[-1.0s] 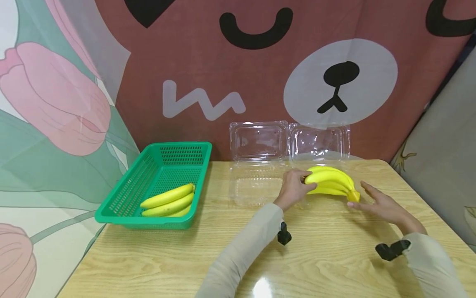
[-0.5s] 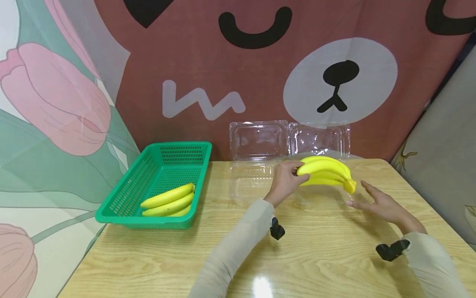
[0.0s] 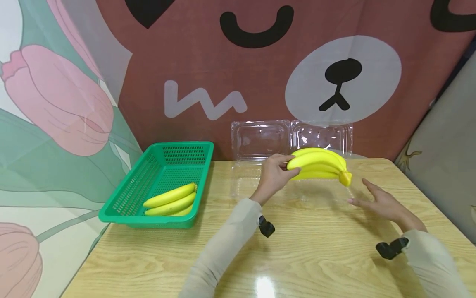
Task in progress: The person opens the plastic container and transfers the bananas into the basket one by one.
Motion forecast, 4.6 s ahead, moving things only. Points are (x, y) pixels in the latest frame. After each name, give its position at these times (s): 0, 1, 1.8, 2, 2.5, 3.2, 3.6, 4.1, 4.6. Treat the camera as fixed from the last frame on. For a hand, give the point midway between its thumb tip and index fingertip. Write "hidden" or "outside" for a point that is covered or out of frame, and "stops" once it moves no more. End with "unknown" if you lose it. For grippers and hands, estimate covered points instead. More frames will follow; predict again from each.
bunch of bright yellow bananas: (318, 164) (291, 162) (247, 159) (235, 157) (210, 153) (182, 153) (173, 157) (163, 165) (164, 174)
left hand: (301, 163) (271, 162) (226, 161) (214, 160) (188, 158) (159, 159) (151, 162) (144, 168) (146, 177)

